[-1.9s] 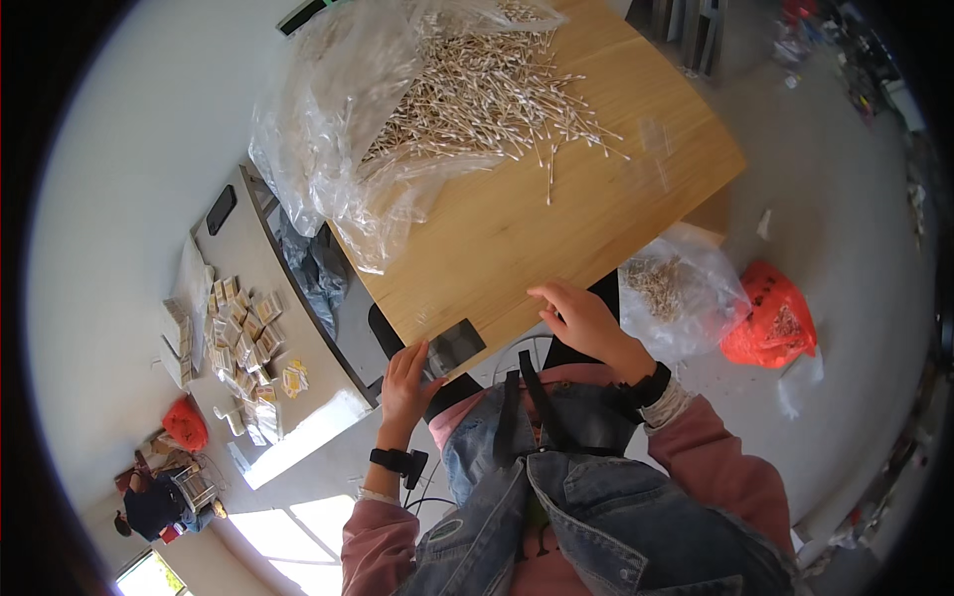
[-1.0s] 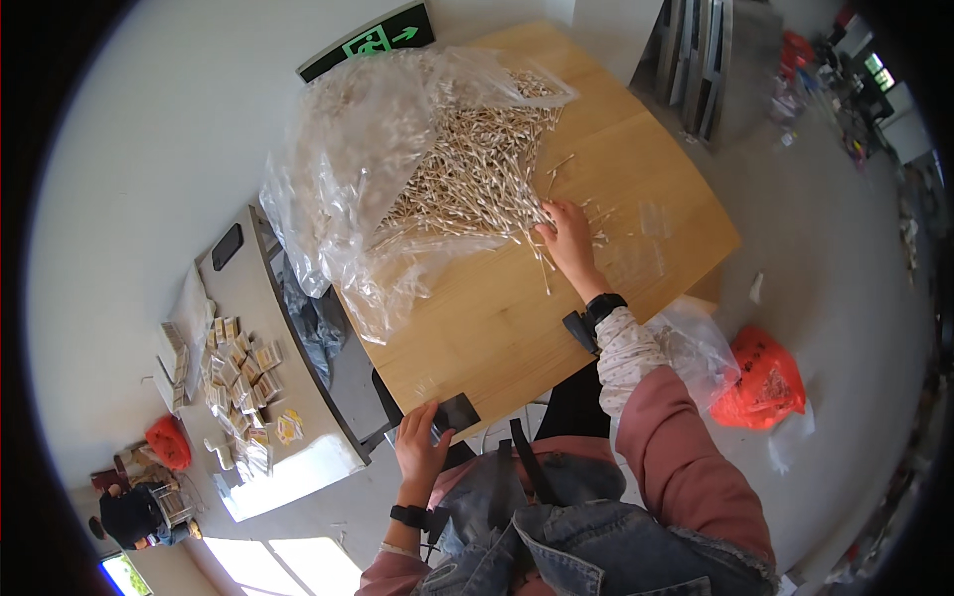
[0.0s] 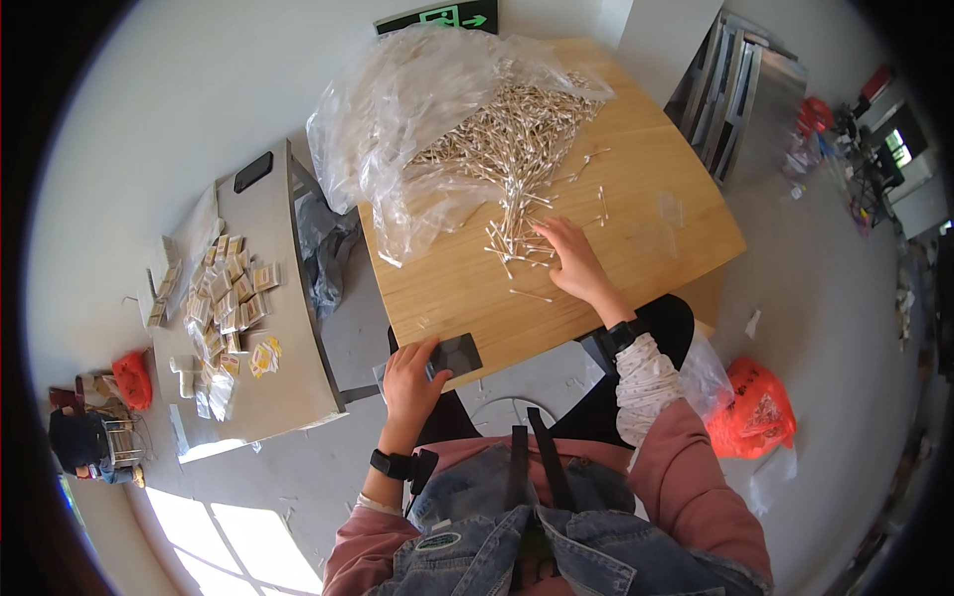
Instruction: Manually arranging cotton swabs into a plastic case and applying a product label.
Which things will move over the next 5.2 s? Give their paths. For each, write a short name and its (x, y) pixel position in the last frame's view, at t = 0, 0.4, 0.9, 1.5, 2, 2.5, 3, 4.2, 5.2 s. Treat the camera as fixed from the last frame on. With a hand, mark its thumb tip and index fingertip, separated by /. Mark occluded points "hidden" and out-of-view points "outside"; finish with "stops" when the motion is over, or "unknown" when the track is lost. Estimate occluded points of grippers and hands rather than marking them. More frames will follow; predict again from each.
bunch of cotton swabs: (517, 241) (515, 244) (508, 252) (500, 262) (508, 269) (502, 276) (496, 274) (499, 289) (501, 289)
left hand: (446, 375)/(435, 339) (482, 354)/(472, 314) (501, 271)/(500, 247) (496, 278)/(490, 247) (490, 285)/(490, 275) (462, 304)/(462, 296) (491, 297)/(489, 279) (488, 315)/(485, 302) (484, 304)/(487, 289)
right hand: (555, 261)/(538, 225) (555, 249)/(543, 238) (530, 267)/(523, 249) (524, 272)/(497, 240) (532, 266)/(518, 255) (543, 254)/(537, 246) (516, 256)/(504, 243) (691, 326)/(693, 322) (546, 241)/(538, 231)

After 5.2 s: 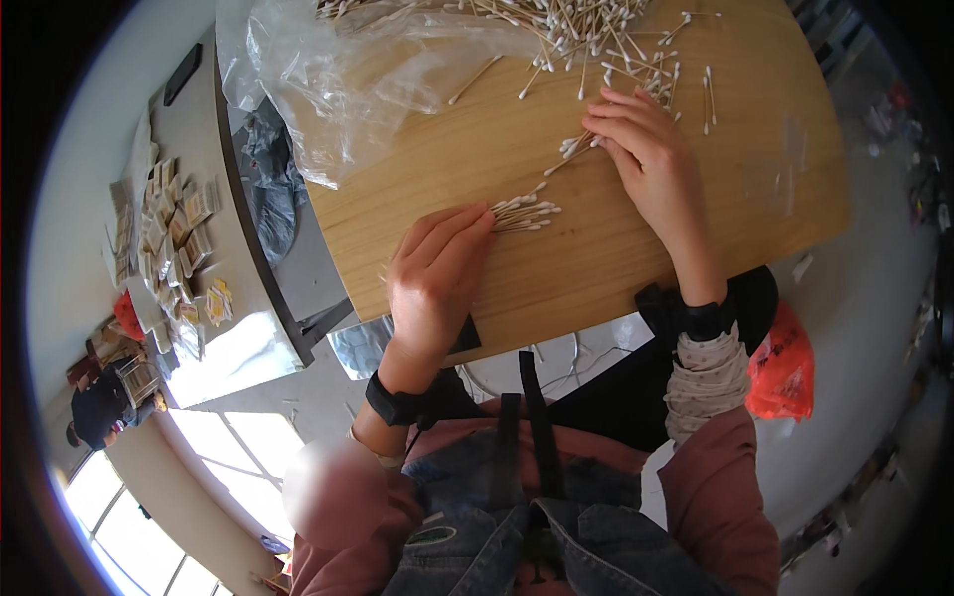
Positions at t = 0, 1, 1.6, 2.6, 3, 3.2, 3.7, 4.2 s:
bunch of cotton swabs: (514, 215) (518, 212) (523, 213) (534, 217) (521, 224) (512, 227) (513, 226) (500, 229)
left hand: (483, 237)/(489, 216) (556, 260)/(489, 174) (568, 256)/(504, 173) (581, 258)/(517, 175) (552, 270)/(473, 187) (538, 286)/(448, 207) (497, 256)/(452, 179) (466, 246)/(459, 211)
right hand: (601, 136)/(590, 118) (624, 195)/(617, 182) (778, 342)/(777, 337) (561, 478)/(555, 470) (680, 316)/(701, 276) (578, 267)/(576, 221) (566, 236)/(554, 202) (545, 235)/(541, 214)

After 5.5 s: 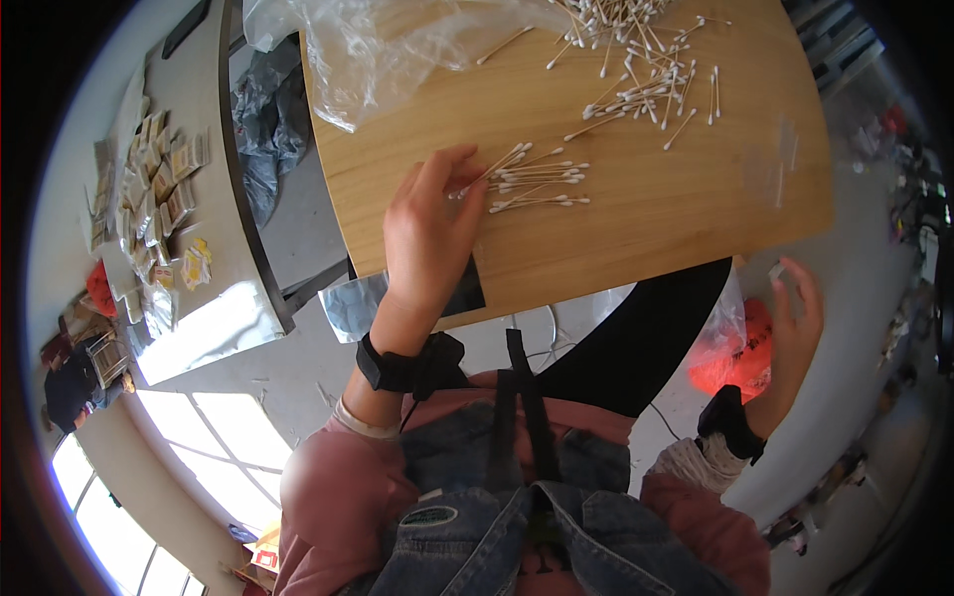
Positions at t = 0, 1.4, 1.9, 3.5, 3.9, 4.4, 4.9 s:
bunch of cotton swabs: (522, 179) (510, 168) (497, 176) (488, 186) (481, 170) (504, 175) (519, 187)
left hand: (477, 186)/(470, 153) (481, 180)/(473, 156) (499, 257)/(489, 248) (533, 244)/(477, 163) (511, 213)/(475, 140) (542, 212)/(498, 143) (556, 223)/(506, 154)
right hand: (773, 284)/(778, 262) (565, 174)/(564, 165) (541, 190)/(539, 177) (525, 164)/(525, 149) (514, 134)/(517, 120) (562, 125)/(562, 115) (575, 139)/(572, 124)

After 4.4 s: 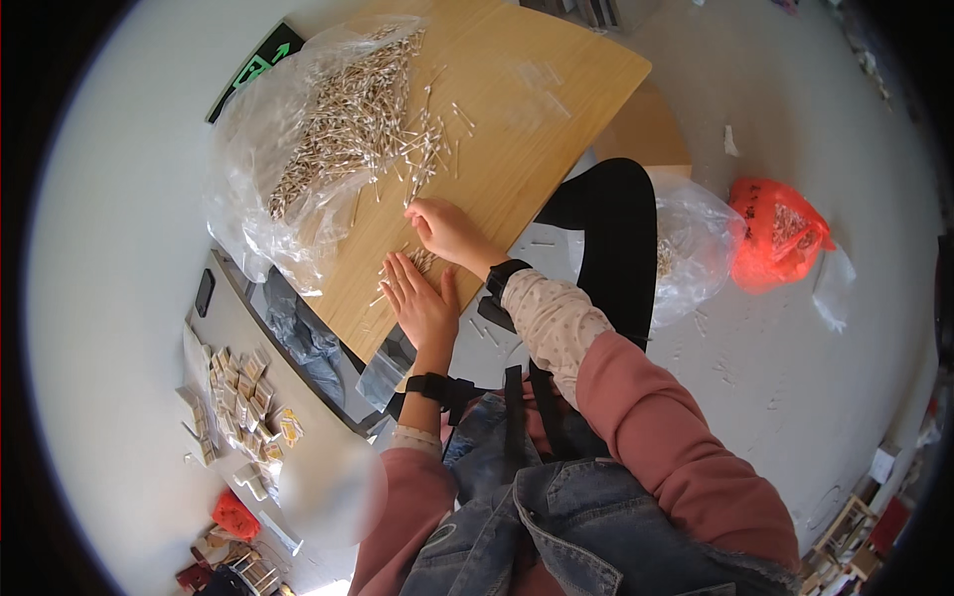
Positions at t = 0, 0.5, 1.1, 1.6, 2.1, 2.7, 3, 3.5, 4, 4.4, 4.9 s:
left hand: (448, 268)/(396, 252) (458, 267)/(401, 255) (467, 270)/(405, 256) (475, 279)/(405, 259) unknown
right hand: (415, 217)/(409, 212) (428, 217)/(418, 211) (435, 217)/(424, 211) (433, 216)/(423, 209) (454, 243)/(437, 232) (446, 244)/(432, 234) (505, 192)/(494, 179) (564, 202)/(531, 186) (423, 229)/(408, 215) (431, 232)/(412, 220) (449, 246)/(424, 237)

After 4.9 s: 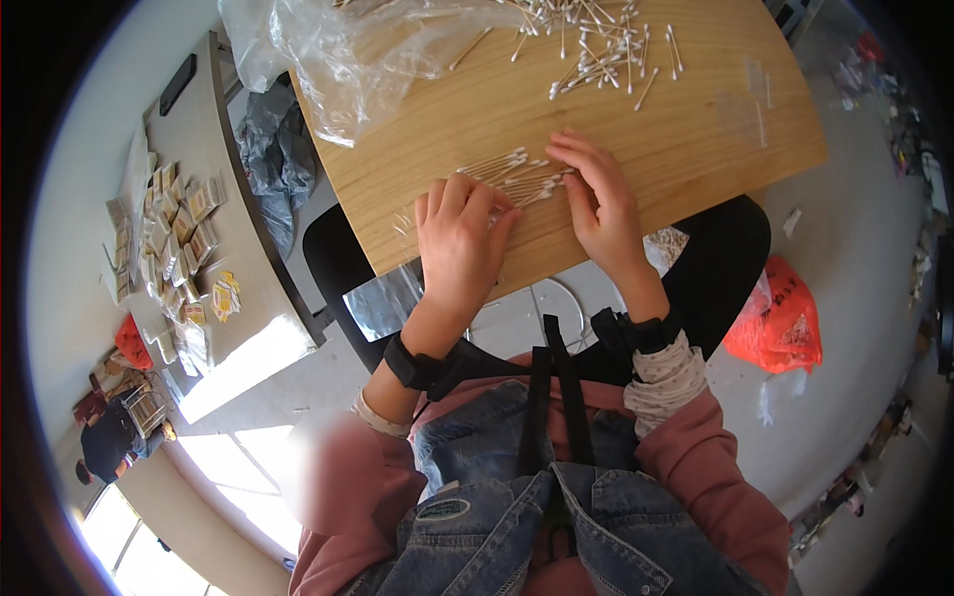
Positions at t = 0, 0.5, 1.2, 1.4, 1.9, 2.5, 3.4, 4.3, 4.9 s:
left hand: (514, 215)/(503, 207) (502, 220)/(495, 213) (510, 236)/(504, 228) (514, 201)/(501, 180) (483, 172)/(476, 167) (396, 154)/(403, 131) (468, 219)/(462, 208) (491, 227)/(484, 218) (495, 241)/(488, 229)
right hand: (568, 177)/(552, 149) (572, 176)/(553, 151) (572, 177)/(553, 152) (574, 178)/(554, 152) (574, 178)/(555, 152) (578, 159)/(569, 129) (528, 269)/(529, 172) (543, 228)/(564, 195) (534, 224)/(527, 209)

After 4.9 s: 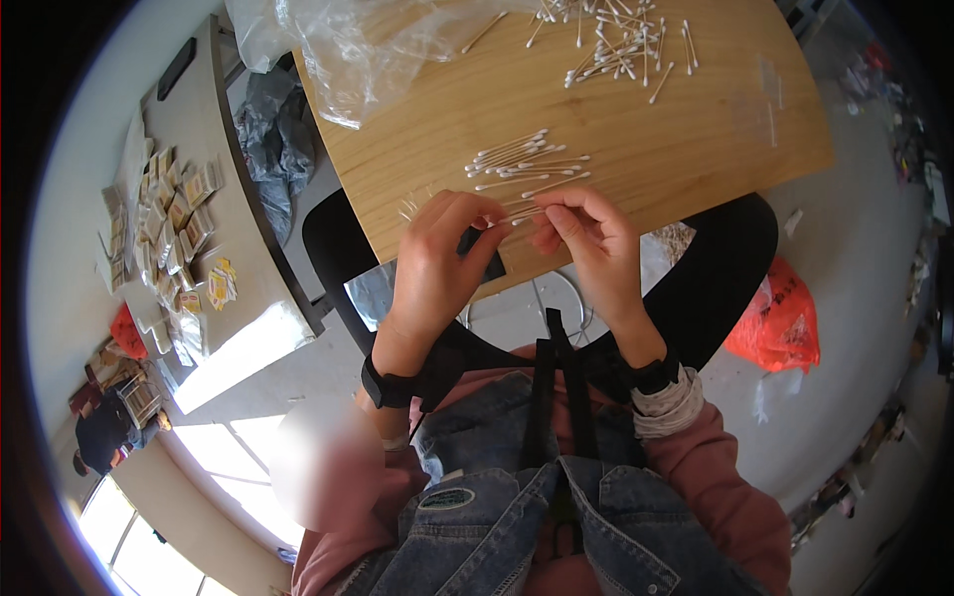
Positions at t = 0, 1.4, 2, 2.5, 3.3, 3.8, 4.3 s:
bunch of cotton swabs: (522, 173) (519, 167) (520, 172) (520, 175) (509, 163) (502, 155) (514, 156)
single cotton swab: hidden (534, 203) (534, 203) (572, 223) (565, 209) (553, 217) hidden
left hand: (503, 231)/(496, 218) (455, 162)/(445, 119) (453, 162)/(459, 111) (559, 228)/(506, 147) unknown
right hand: (545, 214)/(537, 198) (575, 133)/(563, 98) (593, 130)/(549, 94) (561, 224)/(592, 197) (569, 197)/(580, 187) (575, 206)/(581, 204) (550, 170)/(567, 150)

